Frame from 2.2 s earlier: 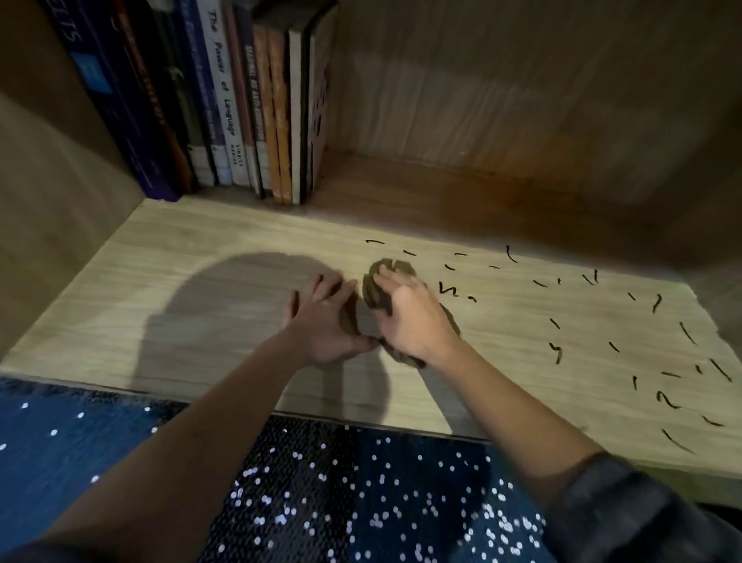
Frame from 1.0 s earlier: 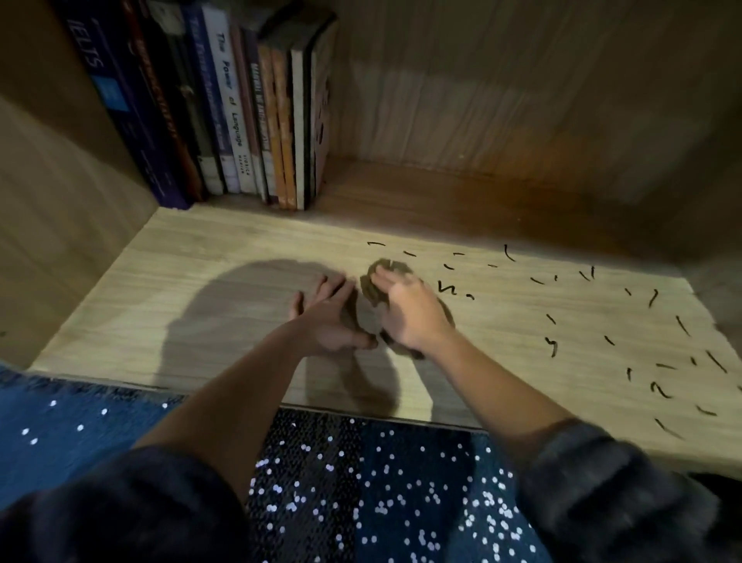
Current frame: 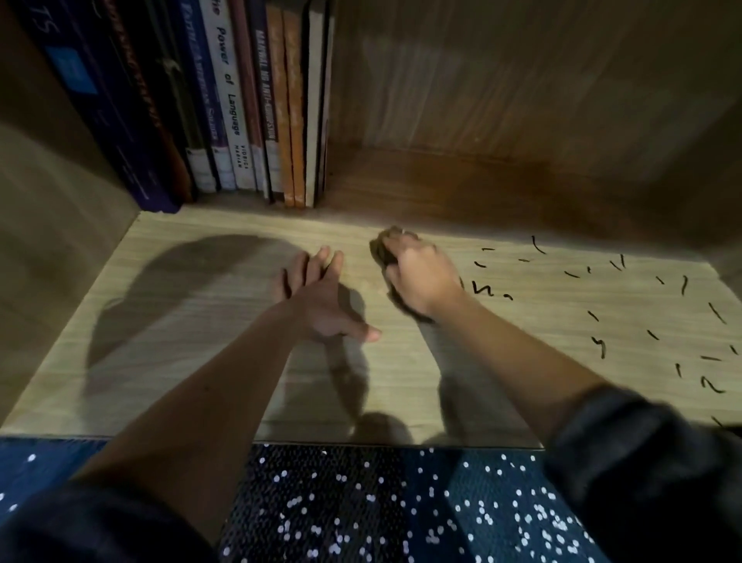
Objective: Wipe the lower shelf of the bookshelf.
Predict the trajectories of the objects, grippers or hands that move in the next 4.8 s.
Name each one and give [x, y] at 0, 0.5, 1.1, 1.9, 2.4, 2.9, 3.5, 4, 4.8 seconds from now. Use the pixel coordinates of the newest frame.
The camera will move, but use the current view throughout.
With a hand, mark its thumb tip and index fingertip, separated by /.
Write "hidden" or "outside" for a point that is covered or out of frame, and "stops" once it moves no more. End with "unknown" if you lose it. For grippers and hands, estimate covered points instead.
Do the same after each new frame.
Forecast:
olive-brown cleaning cloth: [403, 267] [400, 254] [405, 265] [403, 266] [416, 303] [501, 389] [625, 459] [627, 438] [633, 438]
left hand: [378, 337]/[342, 248] [377, 337]/[339, 248] [379, 337]/[342, 247] [378, 335]/[342, 246] [377, 334]/[340, 247] [429, 371]/[420, 304] [541, 420]/[532, 351] [582, 435]/[546, 354] [580, 432]/[545, 352]
right hand: [393, 262]/[387, 239] [387, 243]/[387, 230] [384, 260]/[385, 235] [387, 255]/[382, 229] [395, 306]/[384, 270] [481, 392]/[466, 344] [605, 468]/[574, 411] [613, 457]/[582, 412] [623, 453]/[592, 407]

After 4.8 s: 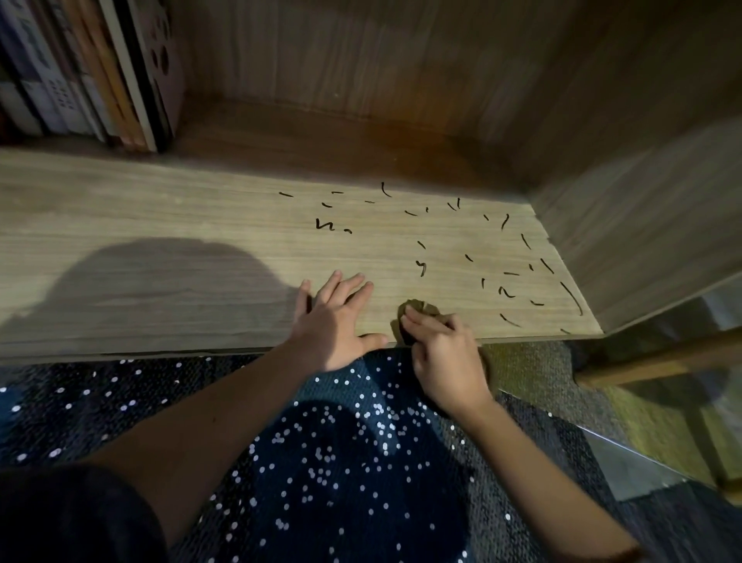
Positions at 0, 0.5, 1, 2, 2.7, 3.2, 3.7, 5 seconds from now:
olive-brown cleaning cloth: [431, 332] [471, 325] [469, 333] [434, 336] [439, 330] [399, 327] [356, 295] [376, 253]
left hand: [390, 331]/[371, 273] [390, 331]/[371, 272] [391, 330]/[371, 272] [391, 331]/[373, 272] [391, 331]/[373, 273] [351, 302]/[361, 274] [309, 277]/[281, 222] [317, 294]/[282, 223]
right hand: [423, 344]/[404, 312] [464, 324]/[450, 301] [459, 332]/[450, 307] [432, 336]/[412, 313] [432, 330]/[418, 302] [392, 323]/[373, 294] [337, 289]/[331, 263] [365, 238]/[350, 225]

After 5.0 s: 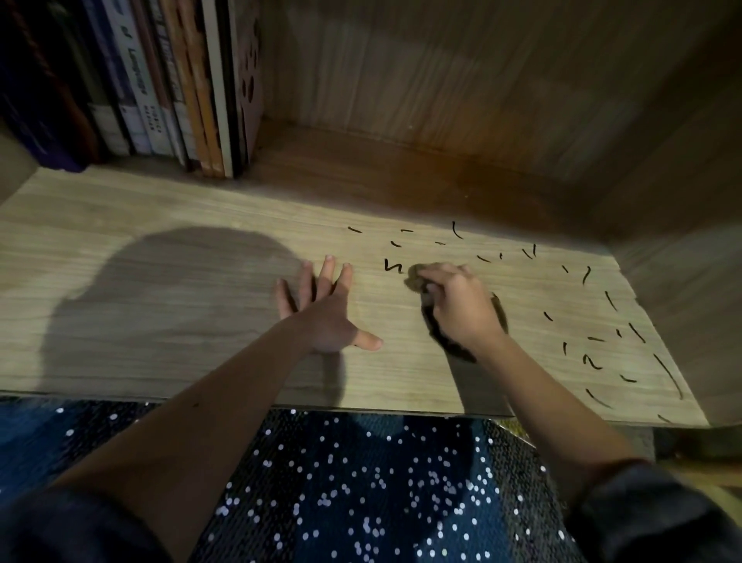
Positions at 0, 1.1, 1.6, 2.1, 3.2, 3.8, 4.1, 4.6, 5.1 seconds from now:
olive-brown cleaning cloth: [445, 302] [409, 305] [409, 302] [430, 283] [406, 276] [416, 280] [400, 309] [379, 239] [363, 251]
left hand: [383, 345]/[350, 262] [381, 346]/[349, 262] [382, 344]/[349, 261] [381, 346]/[348, 260] [381, 345]/[349, 261] [382, 343]/[348, 259] [367, 309]/[342, 248] [342, 302]/[304, 222] [343, 301]/[305, 222]
right hand: [436, 285]/[419, 268] [397, 295]/[375, 270] [402, 292]/[379, 267] [420, 266]/[404, 252] [391, 259]/[376, 242] [404, 262]/[388, 246] [383, 303]/[373, 268] [362, 216]/[353, 204] [346, 235]/[330, 225]

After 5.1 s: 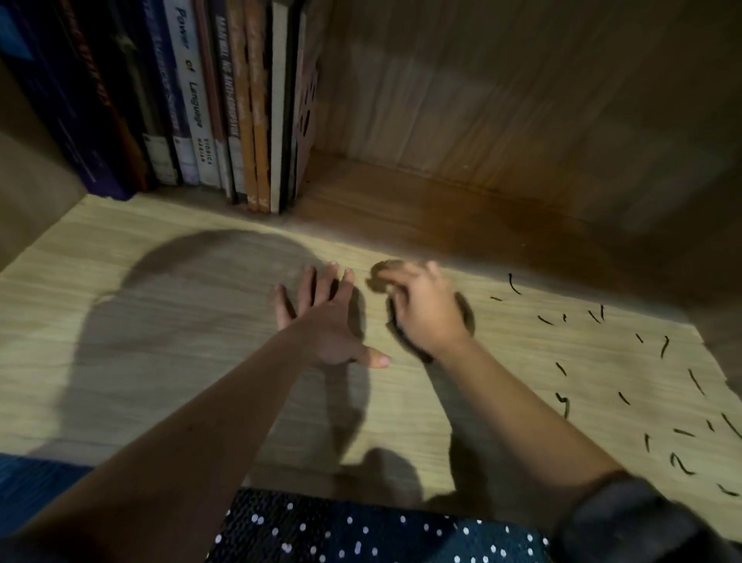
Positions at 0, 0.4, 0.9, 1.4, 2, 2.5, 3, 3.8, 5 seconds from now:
olive-brown cleaning cloth: [410, 302] [420, 297] [420, 332] [425, 332] [460, 298] [437, 315] [361, 389] [320, 278] [333, 280]
left hand: [387, 362]/[351, 266] [388, 360]/[350, 265] [389, 362]/[351, 265] [389, 360]/[352, 264] [387, 360]/[350, 264] [366, 324]/[353, 269] [270, 326]/[242, 263] [292, 346]/[236, 252] [292, 348]/[235, 249]
right hand: [394, 283]/[377, 270] [403, 277]/[387, 263] [404, 317]/[387, 301] [410, 316]/[392, 300] [444, 277]/[432, 264] [418, 288]/[410, 271] [346, 380]/[321, 349] [309, 269]/[282, 251] [318, 268]/[300, 248]

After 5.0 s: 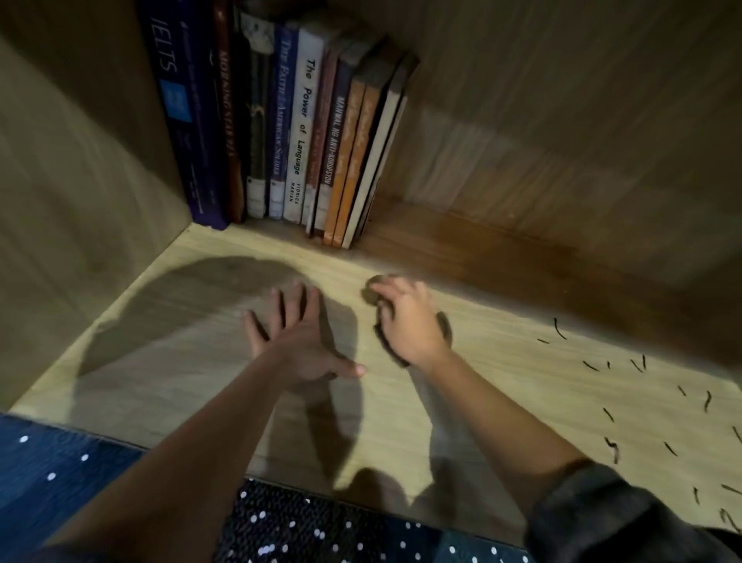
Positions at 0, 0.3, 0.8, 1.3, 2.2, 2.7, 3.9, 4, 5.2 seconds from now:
olive-brown cleaning cloth: [397, 313] [398, 276] [351, 306] [259, 375] [211, 359] [252, 259] [280, 346] [282, 351] [283, 338]
left hand: [364, 373]/[315, 280] [364, 373]/[313, 280] [363, 367]/[310, 278] [218, 347]/[229, 320] [237, 379]/[248, 327] [282, 264]/[284, 240] [300, 353]/[320, 322] [298, 360]/[315, 329] [299, 340]/[316, 312]
right hand: [385, 301]/[368, 282] [381, 261]/[368, 248] [341, 290]/[318, 276] [252, 340]/[252, 312] [298, 369]/[286, 333] [383, 317]/[387, 290] [502, 424]/[480, 381] [477, 422]/[454, 380] [372, 344]/[352, 324]

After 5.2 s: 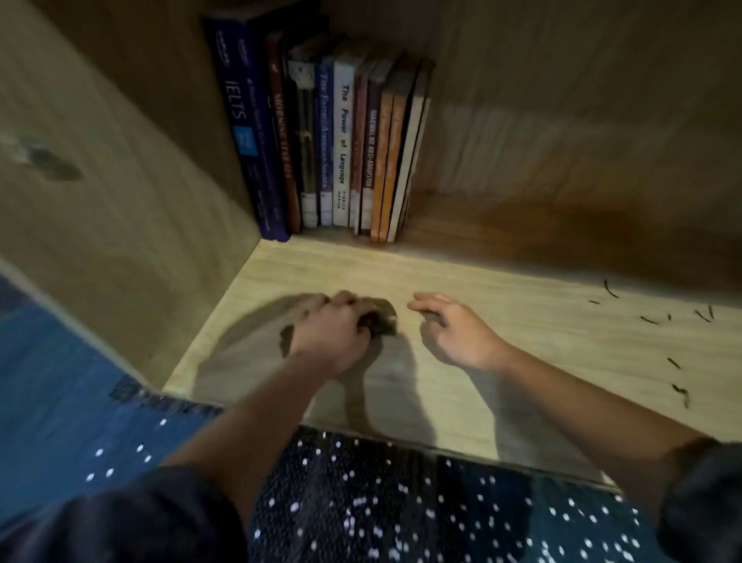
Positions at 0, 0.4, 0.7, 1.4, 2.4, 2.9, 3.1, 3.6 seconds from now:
olive-brown cleaning cloth: [350, 323] [492, 390] [534, 499] [640, 435] outside [707, 419] [716, 428] [720, 400]
left hand: [364, 322]/[374, 298] [503, 383]/[513, 356] [578, 493]/[576, 483] [588, 406]/[603, 375] [650, 439]/[617, 364] stops
right hand: [428, 320]/[407, 305] [583, 428]/[540, 398] [622, 460]/[575, 421] [610, 418]/[617, 379] [731, 416]/[701, 380] [693, 408]/[664, 371] [704, 409]/[673, 374] [709, 376]/[682, 351]

